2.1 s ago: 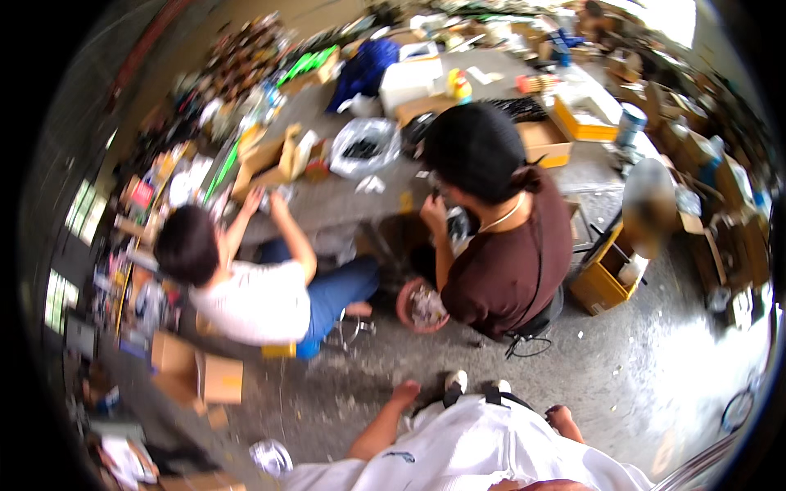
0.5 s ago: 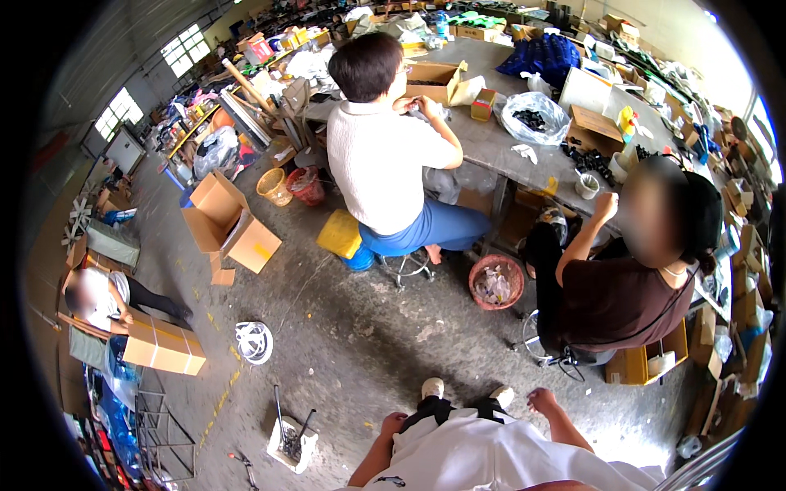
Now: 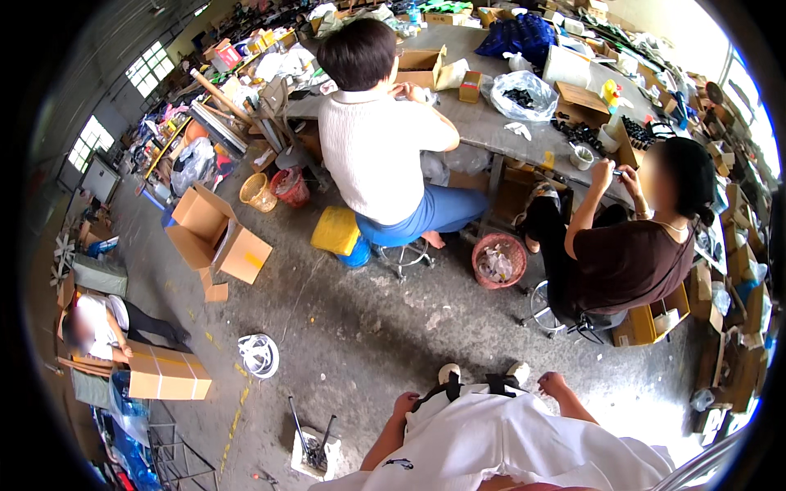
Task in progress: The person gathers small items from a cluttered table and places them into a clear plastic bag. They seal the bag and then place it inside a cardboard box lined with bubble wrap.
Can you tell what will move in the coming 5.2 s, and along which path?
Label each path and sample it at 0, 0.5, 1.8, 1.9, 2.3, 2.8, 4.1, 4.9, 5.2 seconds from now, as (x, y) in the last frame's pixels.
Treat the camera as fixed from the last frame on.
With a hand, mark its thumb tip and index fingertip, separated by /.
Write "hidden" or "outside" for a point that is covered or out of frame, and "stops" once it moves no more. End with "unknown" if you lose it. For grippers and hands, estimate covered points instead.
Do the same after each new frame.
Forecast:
left hand: (418, 399)/(417, 395) (405, 400)/(405, 397) (444, 408)/(436, 407) (452, 408)/(446, 408) (483, 403)/(484, 404) (515, 391)/(513, 386) (495, 409)/(488, 407) (602, 443)/(584, 452) (634, 441)/(621, 446)
right hand: (539, 381)/(537, 383) (496, 390)/(495, 392) (528, 389)/(529, 389) (536, 381)/(537, 383) (539, 368)/(539, 369) (537, 375)/(529, 374) (511, 420)/(512, 417) (592, 456)/(586, 457) (632, 458)/(622, 464)

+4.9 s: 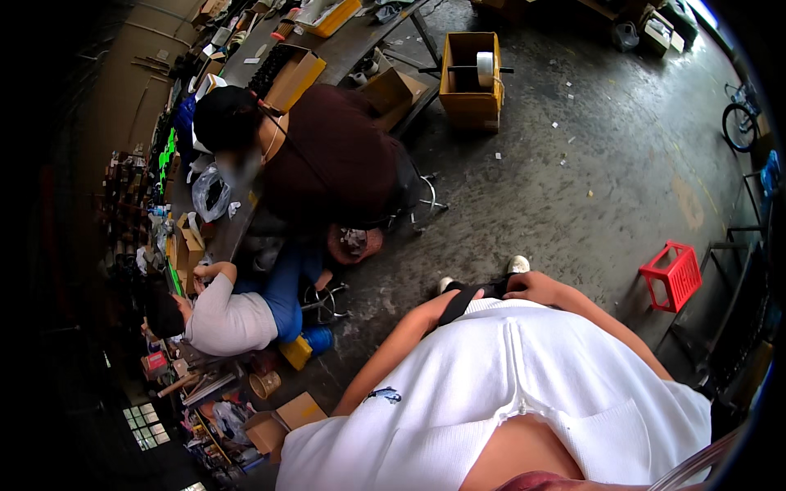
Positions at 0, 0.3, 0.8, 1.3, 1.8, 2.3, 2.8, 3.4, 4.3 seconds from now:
left hand: (481, 291)/(483, 309) (525, 238)/(524, 254) (535, 98)/(544, 115) (553, 71)/(550, 74) (543, 27)/(539, 28) outside outside outside outside
right hand: (507, 295)/(512, 295) (551, 250)/(554, 261) (587, 151)/(591, 161) (598, 90)/(599, 96) (605, 37)/(606, 41) outside outside outside outside

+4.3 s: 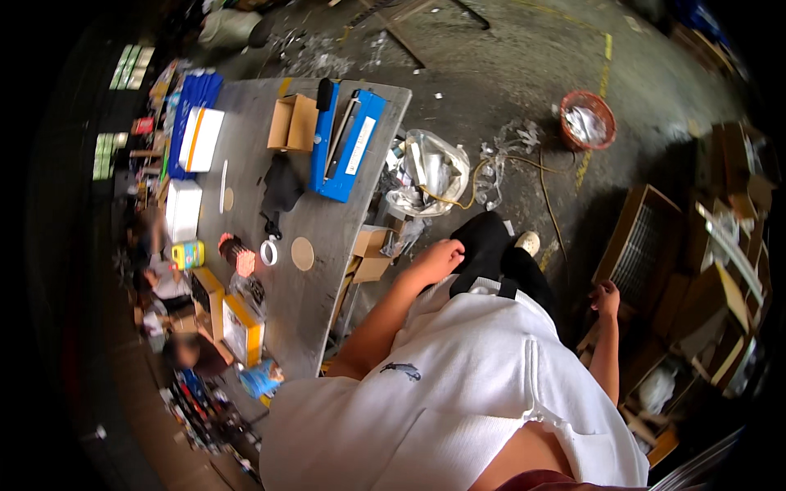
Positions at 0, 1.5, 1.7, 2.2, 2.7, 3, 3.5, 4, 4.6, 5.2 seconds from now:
small open cardboard box: (292, 123) (292, 123) (292, 123) (280, 118) (221, 101) (221, 117) (225, 105) (211, 87) hidden hidden
left hand: (461, 260)/(461, 253) (372, 37)/(358, 44) (319, 68)/(298, 84) (308, 102)/(303, 105) (249, 98)/(244, 97) (243, 119)/(239, 120) (242, 109)/(234, 117) (235, 89)/(235, 89) (237, 95)/(234, 94) (240, 100)/(238, 101)
right hand: (599, 285)/(597, 284) (497, 2)/(497, 3) outside (385, 14)/(386, 16) (360, 28)/(363, 28) (350, 24)/(353, 23) (353, 21)/(353, 21) (316, 31)/(317, 32) (311, 25)/(312, 27) (305, 19)/(306, 20)

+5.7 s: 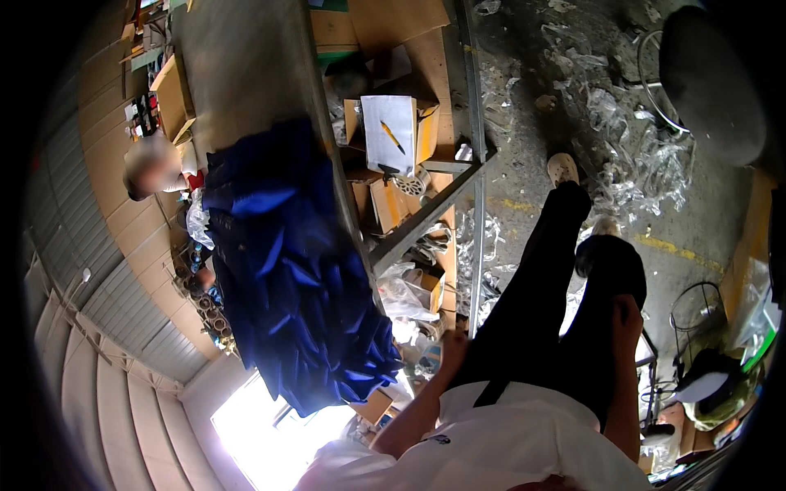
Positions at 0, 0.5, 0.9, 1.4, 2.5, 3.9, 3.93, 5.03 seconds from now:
small clear plastic bag: hidden (319, 81) (319, 81) (311, 97) (442, 22) hidden hidden outside
left hand: (470, 341)/(463, 341) (515, 143)/(506, 143) (411, 97)/(401, 92) (325, 115)/(315, 116) (503, 81)/(498, 70) (580, 63)/(579, 52) (582, 68)/(582, 55) (428, 462)/(366, 418)
right hand: (617, 306)/(615, 300) (624, 181)/(621, 179) (550, 118)/(546, 117) (556, 106)/(556, 107) (545, 73)/(539, 85) (715, 70)/(690, 55) unknown

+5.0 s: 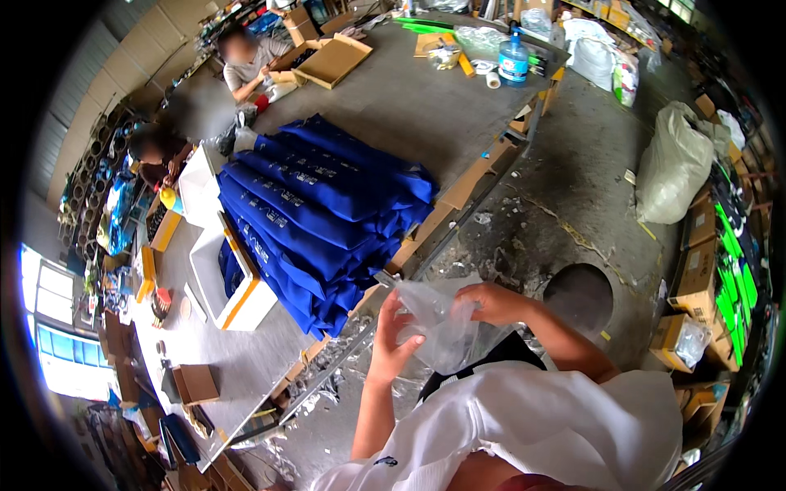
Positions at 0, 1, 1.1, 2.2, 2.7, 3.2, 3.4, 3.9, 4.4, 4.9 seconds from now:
small clear plastic bag: (440, 322) (518, 182) (515, 171) (486, 167) (502, 169) (504, 156) (502, 138) (475, 87) (482, 95) (488, 104)
large crumpled clear plastic bag: (480, 41) (480, 41) (480, 41) (487, 38) (489, 33) (507, 16) (517, 18) (525, 29) (514, 29) (514, 29)
left hand: (426, 339)/(398, 296) (501, 198)/(490, 197) (501, 184)/(491, 184) (467, 168)/(463, 173) (492, 173)/(492, 176) (493, 160)/(496, 162) (490, 139)/(494, 141) (434, 49)/(439, 61) (445, 62)/(451, 70) (459, 79)/(464, 87)
right hand: (465, 317)/(457, 311) (569, 169)/(568, 171) (571, 160)/(570, 162) (525, 50)/(526, 43) (513, 26)/(510, 28) (528, 23)/(523, 23) (531, 27)/(527, 26) (547, 37)/(541, 38) (529, 37)/(530, 26) (502, 53)/(497, 52)

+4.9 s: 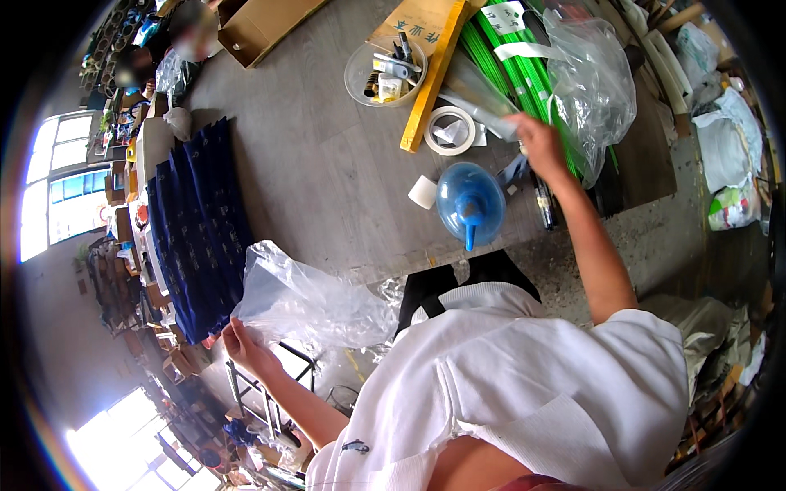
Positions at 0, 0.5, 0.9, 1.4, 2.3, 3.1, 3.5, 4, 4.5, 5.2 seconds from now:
small clear plastic bag: (307, 302) (312, 287) (316, 278) (318, 276) (328, 273) (335, 289) (308, 314) (265, 379) (308, 383) (373, 310)
large crumpled clear plastic bag: (591, 92) (591, 92) (591, 92) (591, 92) (601, 90) (670, 157) (703, 197) (572, 309) (279, 298) (312, 243)
long flat translucent plastic bag: (479, 98) (532, 43) (440, 81) (422, 82) (504, 66) (504, 66) (504, 66) (504, 66) hidden hidden
blue-gray cloth scrap: (516, 168) (600, 127) (569, 159) hidden hidden hidden hidden hidden hidden hidden
short flat yellow-brown strip: (476, 98) (558, 67) (503, 126) (464, 133) (464, 133) (464, 133) hidden hidden hidden hidden
left hand: (231, 320)/(239, 325) (240, 296)/(247, 301) (242, 278)/(249, 284) (250, 272)/(256, 281) (262, 273)/(268, 285) (266, 280)/(268, 290) (249, 329)/(254, 334) (231, 399)/(229, 399) (277, 396)/(278, 397) (365, 308)/(368, 305)
right hand: (519, 125)/(513, 115) (639, 76)/(629, 59) (572, 96)/(572, 88) (489, 82)/(495, 52) (621, 108)/(624, 108) (697, 187)/(702, 181) (724, 227)/(731, 213) (637, 227)/(633, 190) (306, 265)/(286, 246) (330, 214)/(321, 190)

